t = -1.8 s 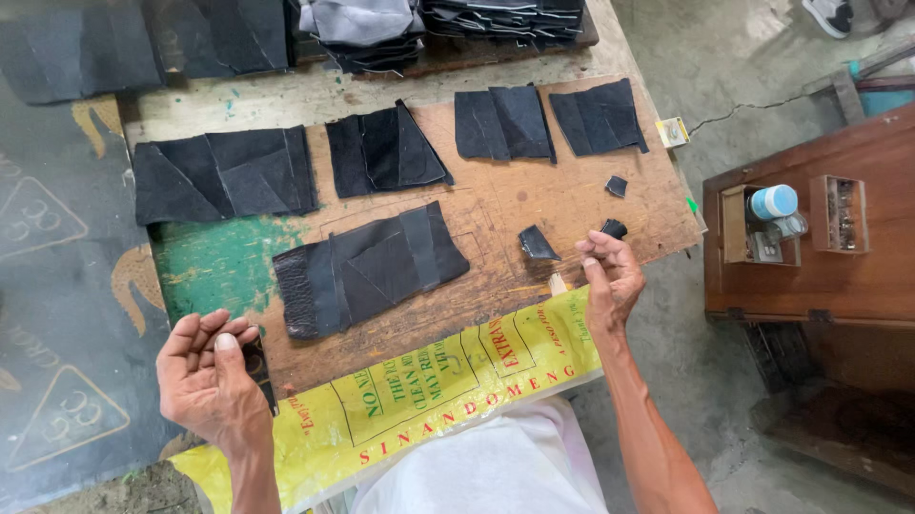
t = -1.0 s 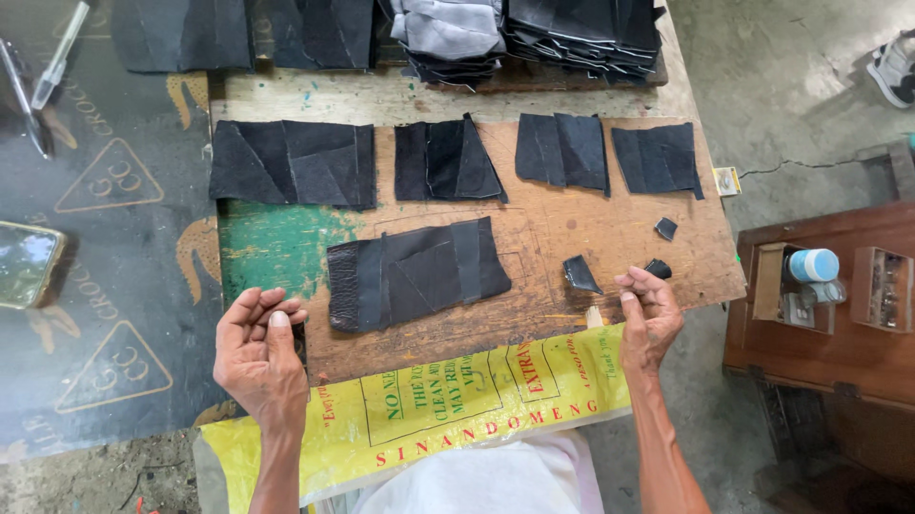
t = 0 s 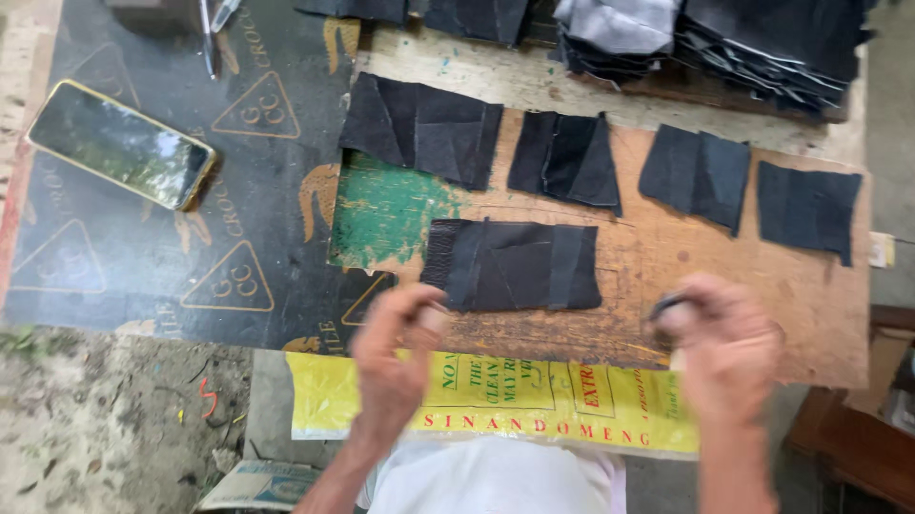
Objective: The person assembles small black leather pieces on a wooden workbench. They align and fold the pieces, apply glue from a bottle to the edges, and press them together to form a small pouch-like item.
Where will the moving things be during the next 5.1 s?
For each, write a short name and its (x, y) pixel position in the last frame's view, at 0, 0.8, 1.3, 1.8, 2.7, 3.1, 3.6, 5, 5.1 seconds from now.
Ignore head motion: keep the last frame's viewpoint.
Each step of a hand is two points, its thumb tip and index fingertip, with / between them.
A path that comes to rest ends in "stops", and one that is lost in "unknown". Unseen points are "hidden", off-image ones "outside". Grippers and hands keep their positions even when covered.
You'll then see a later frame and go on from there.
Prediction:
textured black leather piece: (452, 264) (452, 264) (459, 273) (457, 279) (427, 254) (435, 269) (463, 264) (385, 219) (385, 219)
small black leather scrap: (666, 304) (393, 215) (397, 225) (397, 225) (397, 225) (397, 225) (397, 225) hidden hidden
left hand: (431, 318)/(433, 297) (398, 228)/(390, 193) (456, 252)/(456, 248) (467, 233)/(462, 229) (425, 296)/(418, 268) (429, 308)/(425, 273) (453, 306)/(456, 265) (522, 246)/(516, 242) (511, 236)/(510, 227)
right hand: (670, 315)/(687, 293) (489, 264)/(493, 229) (493, 254)/(485, 220) (509, 284)/(501, 267) (625, 220)/(619, 208) (563, 229)/(547, 217) (514, 252)/(514, 230) (553, 294)/(541, 277) (526, 298)/(512, 295)

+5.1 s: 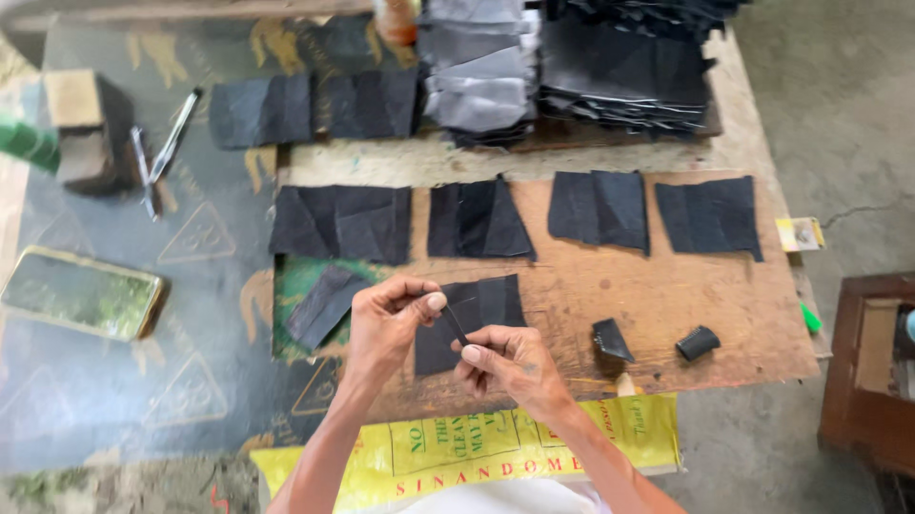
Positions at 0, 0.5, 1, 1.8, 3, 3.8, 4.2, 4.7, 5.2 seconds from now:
thin black leather strip: (455, 326) (420, 332) (412, 334) (403, 353) stops
glass bottle of amber glue: (396, 17) (396, 17) (396, 17) outside (358, 190) (387, 112) (439, 211) (435, 244) (440, 259)
small yellow bottle cap: hidden hidden outside outside hidden hidden (492, 186) (483, 220) (496, 242)
left hand: (440, 294)/(439, 286) (399, 295)/(391, 295) (393, 322)/(397, 304) outside (348, 254)/(403, 222) (355, 183)/(410, 148) (413, 250)/(426, 178) (415, 281)/(430, 213) (411, 306)/(431, 234)
right hand: (467, 349)/(458, 348) (436, 371)/(420, 370) (468, 348)/(458, 337) (470, 313)/(479, 308) (469, 262)/(459, 242) (474, 217)/(450, 180) (499, 187)/(502, 166) (492, 227)/(488, 210) (502, 243)/(499, 226)

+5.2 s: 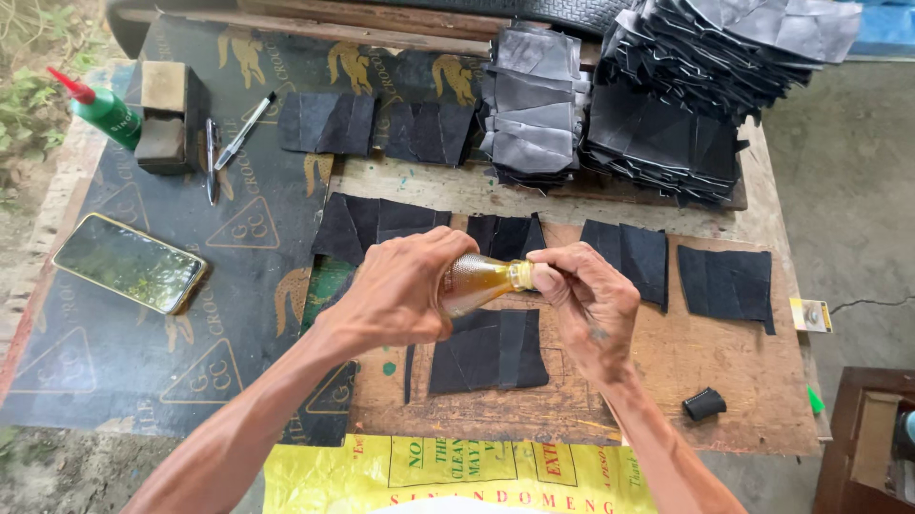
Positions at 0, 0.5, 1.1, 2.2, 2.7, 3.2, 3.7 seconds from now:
glass bottle of amber glue: (473, 283) (473, 280) (434, 253) (459, 279) (457, 278) (454, 275) (468, 286)
small yellow bottle cap: (532, 276) (536, 272) (574, 254) (534, 280) (523, 288) (516, 293) (531, 276)
left hand: (437, 322)/(467, 258) (446, 328)/(473, 257) (442, 302)/(451, 224) (442, 314)/(460, 250) (440, 313)/(456, 247) (442, 313)/(452, 246) (437, 319)/(460, 253)
right hand: (534, 277)/(533, 261) (548, 279)/(542, 266) (575, 264)/(581, 249) (537, 298)/(525, 262) (525, 307)/(517, 267) (520, 310)/(508, 272) (535, 291)/(575, 206)

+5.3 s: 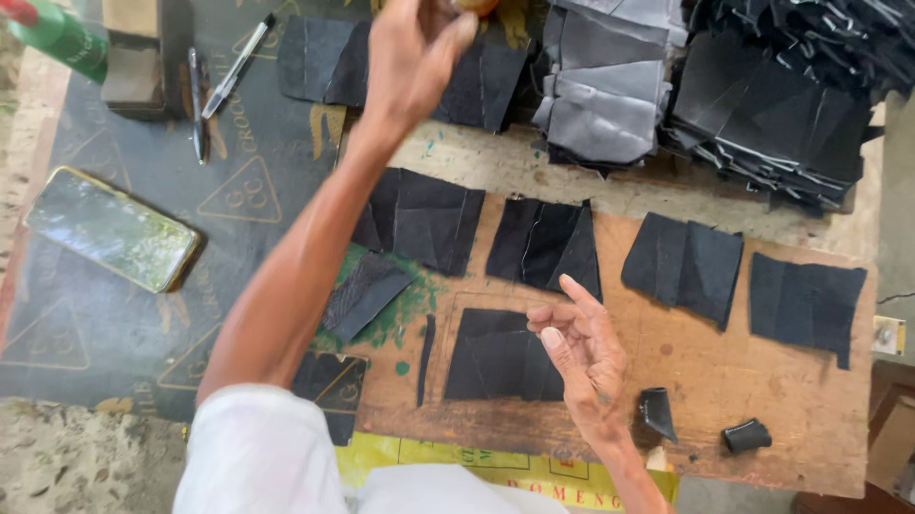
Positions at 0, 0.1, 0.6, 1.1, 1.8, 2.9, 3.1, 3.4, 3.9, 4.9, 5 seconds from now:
black patchwork leather panel: (503, 356) (503, 356) (503, 356) (503, 356) (503, 356) (503, 356) (503, 356) (503, 356) (503, 356) (547, 378) (525, 376)
thin black leather strip: (425, 360) (425, 360) (455, 344) (476, 389) (494, 386) (484, 379) (474, 372) (462, 369) (455, 379) (388, 443) (388, 443)
right hand: (549, 332)/(566, 281) (542, 344)/(560, 295) (487, 368)/(523, 310) (507, 376)/(532, 330) (506, 378)/(510, 338) (507, 399)/(501, 357) (507, 406)/(498, 369) (509, 414)/(497, 382) (497, 428)/(494, 378) (588, 383)/(638, 305) (571, 389)/(633, 318)

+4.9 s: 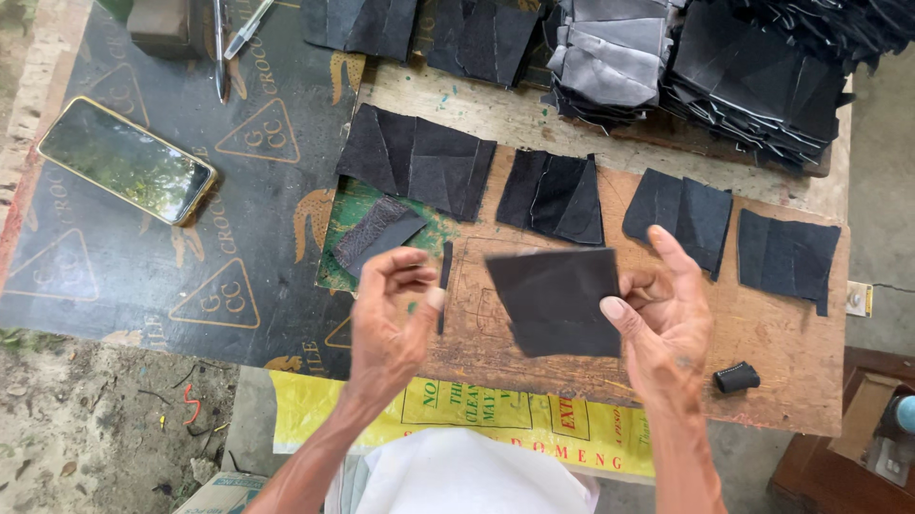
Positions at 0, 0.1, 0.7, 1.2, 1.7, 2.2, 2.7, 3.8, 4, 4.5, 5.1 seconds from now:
black patchwork leather panel: (558, 303) (538, 298) (497, 361) (495, 353) (487, 330) (487, 327) (482, 319) (537, 324) stops
textured black leather piece: (377, 236) (377, 236) (377, 236) (377, 236) (377, 236) (377, 236) (377, 236) (392, 228) (394, 231) (492, 304) (486, 285)
left hand: (440, 292)/(424, 249) (478, 304)/(456, 253) (509, 336)/(521, 305) (503, 323)/(514, 291) (490, 297)/(492, 269) (488, 295)/(489, 267) (484, 285)/(483, 257) (388, 247)/(382, 231) (390, 255)/(400, 243) (503, 316)/(509, 264) (503, 304)/(495, 244)
right hand: (596, 305)/(642, 234) (580, 312)/(637, 246) (577, 320)/(542, 284) (572, 328)/(539, 294) (571, 332)/(544, 299) (579, 338)/(546, 297) (571, 341)/(543, 300) (564, 303)/(584, 252) (562, 321)/(549, 268) (527, 324)/(544, 254) (534, 316)/(559, 266)

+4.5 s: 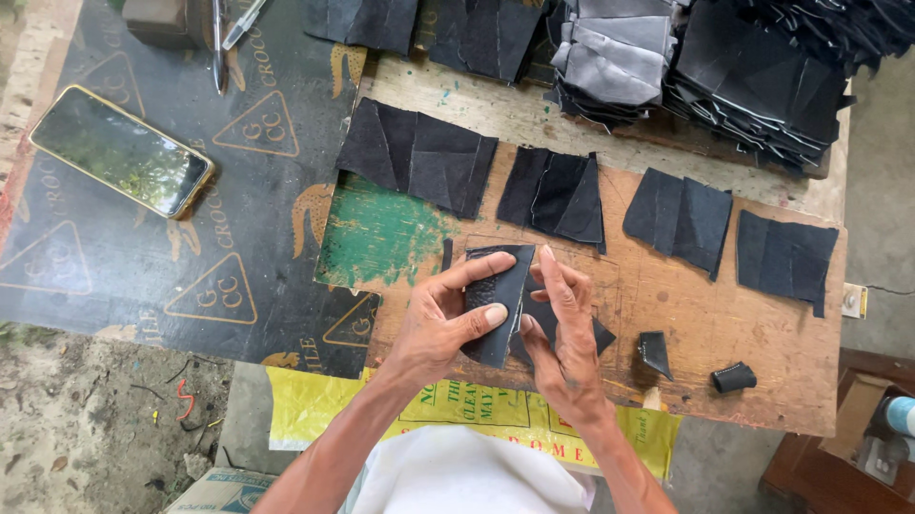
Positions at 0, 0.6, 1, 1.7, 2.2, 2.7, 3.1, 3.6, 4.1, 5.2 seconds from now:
textured black leather piece: (493, 303) (487, 283) (483, 278) (480, 270) (482, 275) (500, 305) (444, 279) (399, 253) (389, 243) (389, 243)
thin black leather strip: (448, 256) (448, 256) (448, 256) (448, 256) (448, 256) (448, 256) (448, 256) (448, 256) (479, 284) (503, 316)
left hand: (504, 314)/(510, 262) (504, 303)/(497, 242) (499, 304)/(493, 235) (502, 293)/(488, 224) (495, 298)/(490, 229) (502, 337)/(515, 262) (452, 303)/(452, 237) (409, 271)/(407, 227) (483, 261)/(491, 247) (496, 262)/(500, 251)
right hand: (527, 323)/(545, 253) (534, 315)/(560, 265) (521, 341)/(531, 265) (527, 329)/(521, 280) (534, 327)/(519, 293) (556, 297)/(561, 247) (532, 339)/(523, 289) (608, 294)/(632, 244) (515, 298)/(528, 252) (516, 301)/(497, 264)

